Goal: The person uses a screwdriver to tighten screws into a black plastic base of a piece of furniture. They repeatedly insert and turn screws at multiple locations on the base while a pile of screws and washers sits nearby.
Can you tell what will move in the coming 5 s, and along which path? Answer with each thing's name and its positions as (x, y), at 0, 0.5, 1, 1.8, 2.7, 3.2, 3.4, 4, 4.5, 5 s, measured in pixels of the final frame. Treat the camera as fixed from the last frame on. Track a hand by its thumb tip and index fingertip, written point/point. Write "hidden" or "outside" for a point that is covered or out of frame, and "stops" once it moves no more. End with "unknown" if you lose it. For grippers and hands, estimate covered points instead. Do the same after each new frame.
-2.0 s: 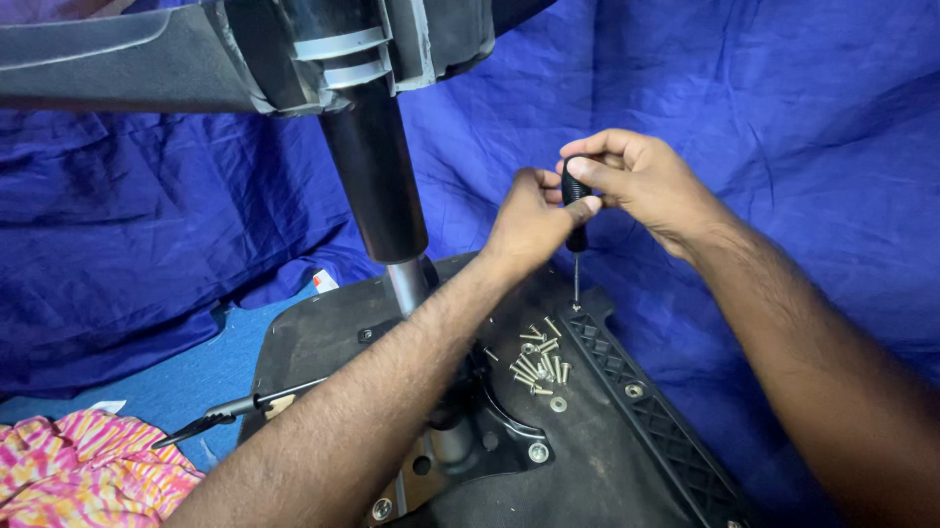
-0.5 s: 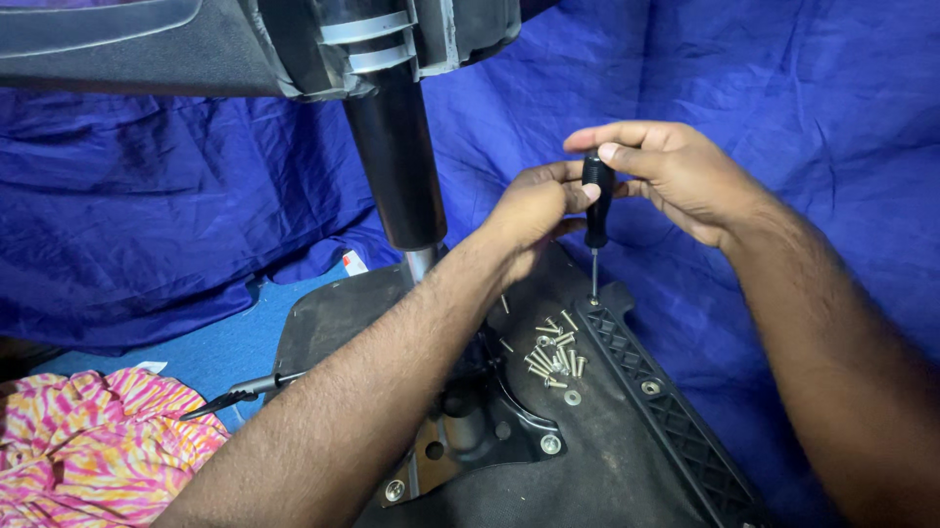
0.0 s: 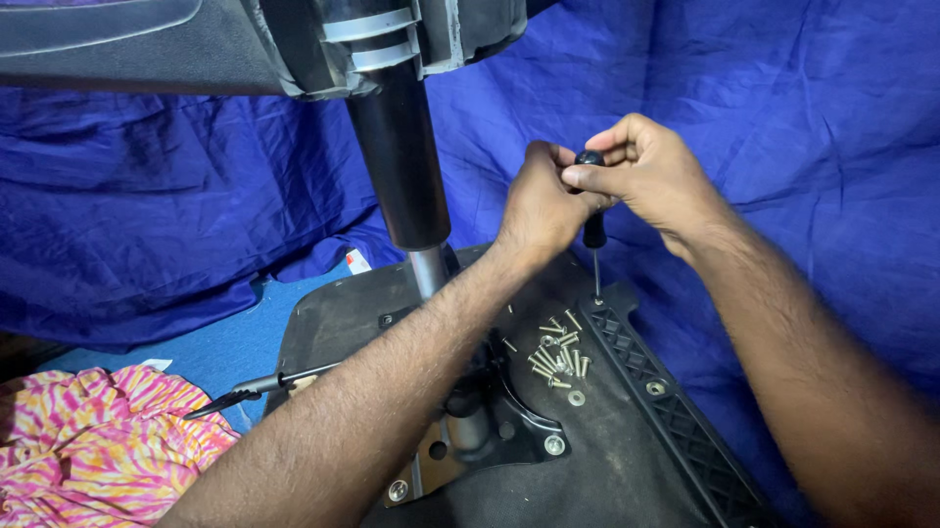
black-handled screwdriver: (593, 224) (594, 223) (600, 227) (601, 226) (593, 226) (591, 225) (593, 226) (603, 228) (616, 226) (618, 226)
left hand: (608, 200)/(566, 164) (595, 194)/(600, 183) (618, 199)/(583, 178) (622, 200)/(581, 167) (623, 197)/(576, 172) (605, 193)/(588, 175) (606, 196)/(588, 180) (618, 194)/(581, 155) (634, 209)/(599, 172) (629, 196)/(636, 183)
right hand: (575, 174)/(590, 152) (603, 162)/(575, 144) (583, 168)/(616, 152) (581, 170)/(612, 153) (573, 174)/(580, 146) (606, 166)/(585, 142) (599, 171)/(585, 146) (614, 160)/(601, 135) (613, 176)/(615, 149) (645, 157)/(618, 135)

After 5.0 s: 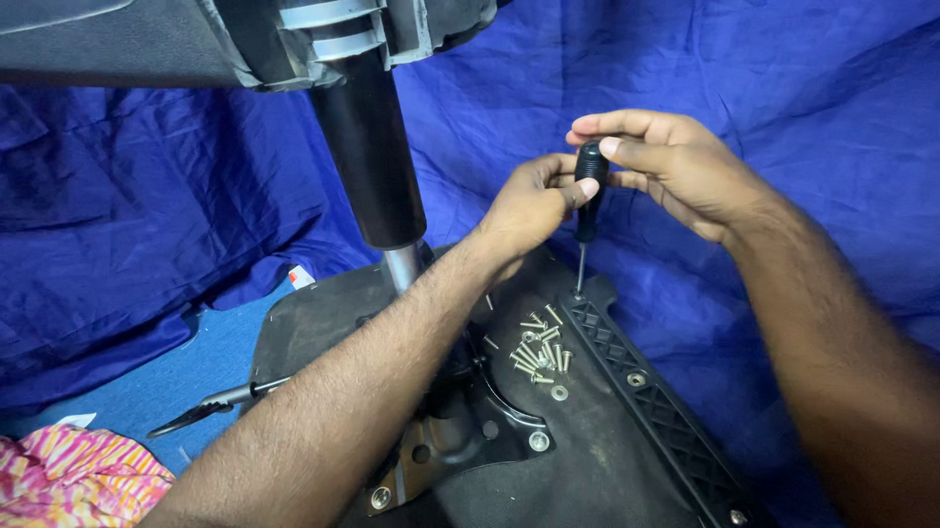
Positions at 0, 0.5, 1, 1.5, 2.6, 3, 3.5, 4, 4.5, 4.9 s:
left hand: (595, 186)/(600, 173) (617, 195)/(583, 171) (598, 182)/(602, 169) (618, 195)/(581, 170) (624, 196)/(598, 181) (607, 184)/(623, 177) (626, 201)/(594, 183) (611, 186)/(618, 193) (626, 200)/(602, 178) (606, 185)/(624, 184)
right hand: (608, 147)/(581, 128) (584, 166)/(601, 141) (609, 158)/(583, 134) (587, 168)/(617, 146) (597, 159)/(619, 147) (624, 156)/(595, 134) (582, 170)/(612, 153) (619, 154)/(601, 135) (590, 164)/(625, 147) (622, 161)/(589, 143)

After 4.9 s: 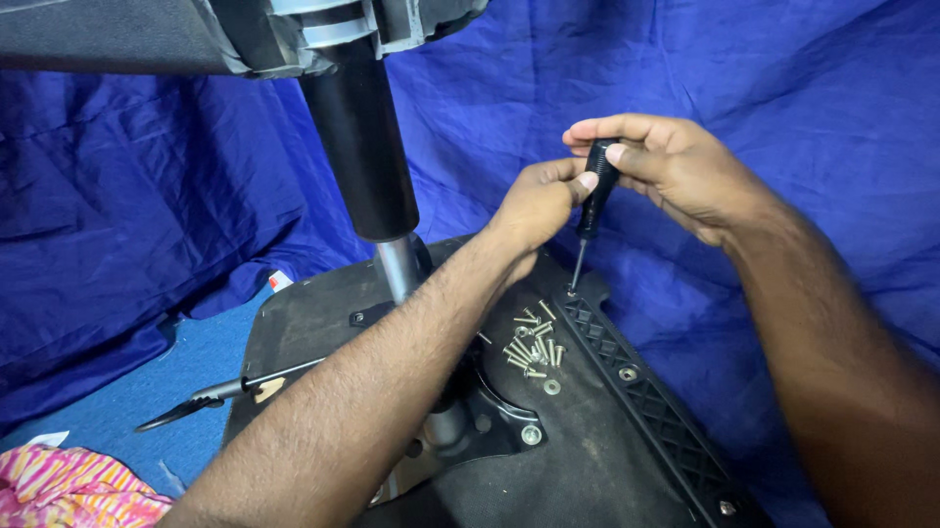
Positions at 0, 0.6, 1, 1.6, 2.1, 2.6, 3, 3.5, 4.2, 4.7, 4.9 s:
left hand: (593, 178)/(610, 178) (610, 194)/(584, 174) (594, 181)/(603, 174) (623, 191)/(585, 163) (602, 180)/(606, 175) (626, 191)/(588, 166) (607, 176)/(599, 169) (612, 190)/(573, 142) (598, 184)/(580, 158) (626, 195)/(582, 148) (622, 195)/(583, 146)
right hand: (608, 153)/(576, 137) (569, 170)/(603, 145) (614, 153)/(588, 127) (588, 158)/(617, 144) (613, 156)/(594, 134) (599, 157)/(618, 138) (610, 153)/(602, 132) (592, 162)/(601, 134) (616, 154)/(594, 137) (600, 155)/(627, 141) (585, 163)/(624, 143)

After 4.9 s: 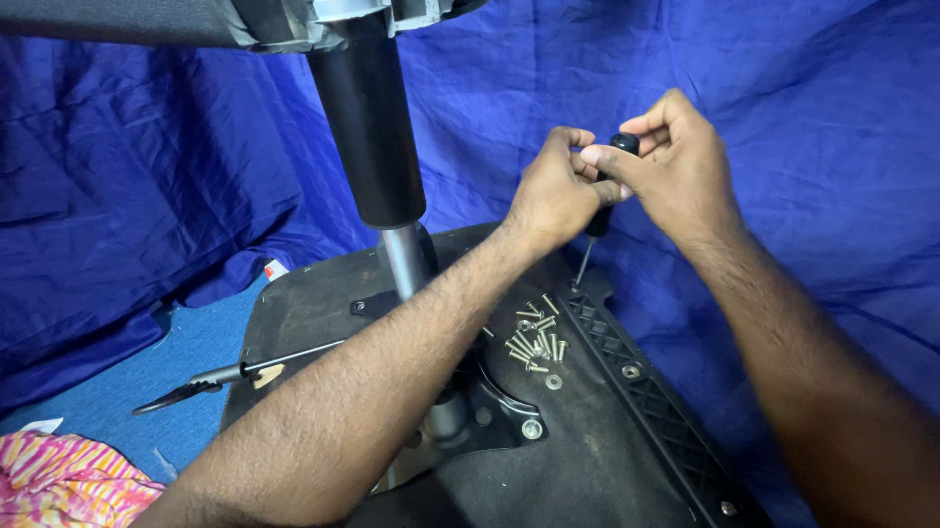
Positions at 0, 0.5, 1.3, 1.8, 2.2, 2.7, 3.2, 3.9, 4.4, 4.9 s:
left hand: (628, 190)/(590, 139) (600, 181)/(594, 157) (615, 179)/(586, 142) (595, 174)/(592, 151) (619, 185)/(585, 138) (613, 181)/(587, 145) (621, 190)/(581, 142) (601, 174)/(575, 137) (604, 184)/(579, 131) (606, 181)/(583, 137)
right hand: (592, 157)/(632, 137) (625, 150)/(611, 126) (613, 146)/(626, 132) (611, 153)/(596, 119) (581, 163)/(605, 134) (621, 154)/(602, 127) (590, 154)/(611, 130) (607, 163)/(602, 120) (577, 165)/(610, 137) (611, 156)/(596, 124)

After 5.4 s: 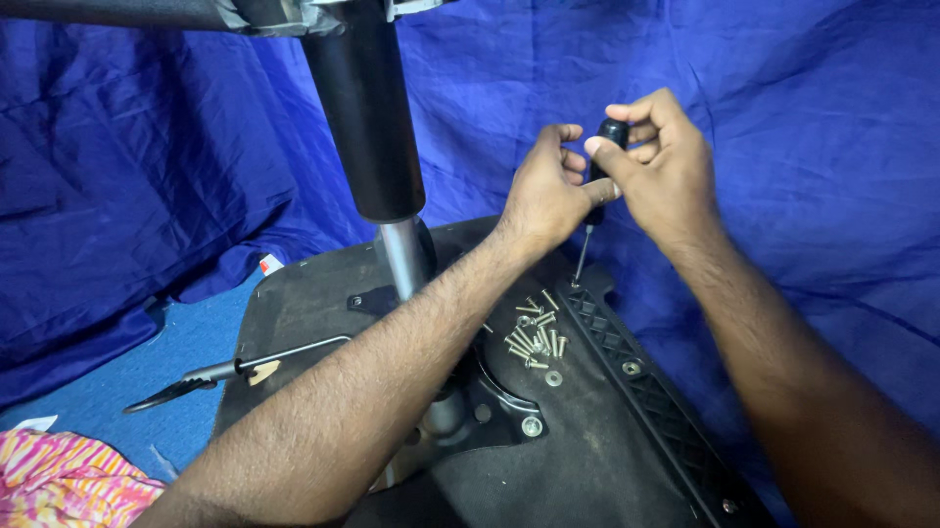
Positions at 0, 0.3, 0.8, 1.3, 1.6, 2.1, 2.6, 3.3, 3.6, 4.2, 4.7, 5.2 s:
left hand: (618, 191)/(575, 133) (598, 176)/(562, 124) (591, 176)/(573, 135) (612, 192)/(576, 134) (600, 185)/(565, 135) (612, 185)/(576, 133) (609, 177)/(581, 133) (622, 176)/(575, 121) (604, 170)/(604, 151) (615, 174)/(580, 137) (612, 169)/(579, 146) (612, 163)/(611, 153)
right hand: (598, 142)/(612, 116) (575, 149)/(601, 124) (604, 153)/(596, 114) (579, 157)/(619, 127) (584, 142)/(606, 115) (599, 152)/(604, 115) (618, 127)/(604, 104) (601, 138)/(613, 114) (614, 135)/(586, 117) (594, 133)/(606, 119) (600, 140)/(602, 112) (617, 124)/(594, 109)

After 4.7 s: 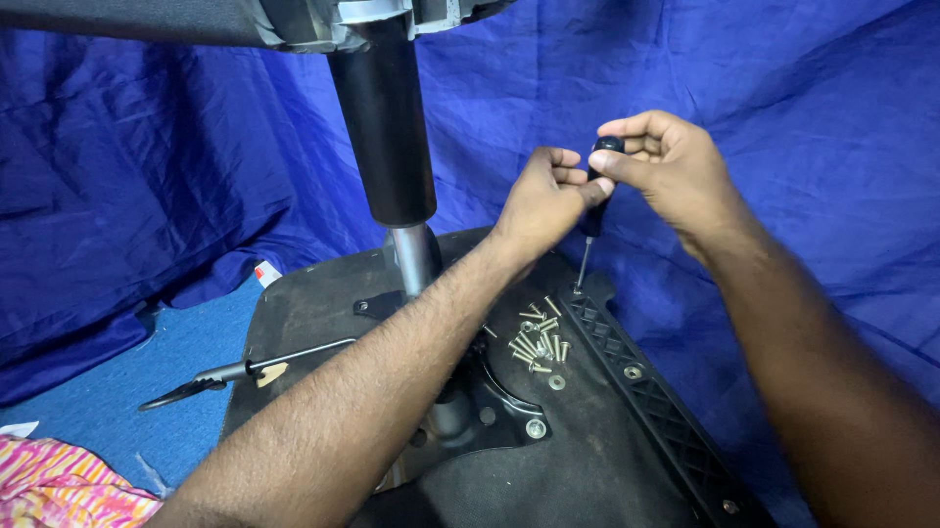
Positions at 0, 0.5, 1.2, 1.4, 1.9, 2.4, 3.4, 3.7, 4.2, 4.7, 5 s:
left hand: (608, 184)/(576, 161) (608, 178)/(607, 169) (621, 202)/(583, 177) (611, 182)/(611, 176) (626, 187)/(600, 170) (613, 176)/(608, 165) (612, 180)/(613, 171) (620, 188)/(607, 180) (620, 184)/(600, 171) (591, 192)/(595, 169) (626, 197)/(583, 168)
right hand: (597, 156)/(599, 129) (613, 141)/(591, 126) (585, 158)/(614, 140) (607, 146)/(592, 139) (605, 152)/(606, 127) (617, 140)/(598, 122) (613, 153)/(594, 130) (609, 154)/(597, 127) (596, 147)/(606, 132) (610, 151)/(608, 127) (587, 155)/(625, 136)

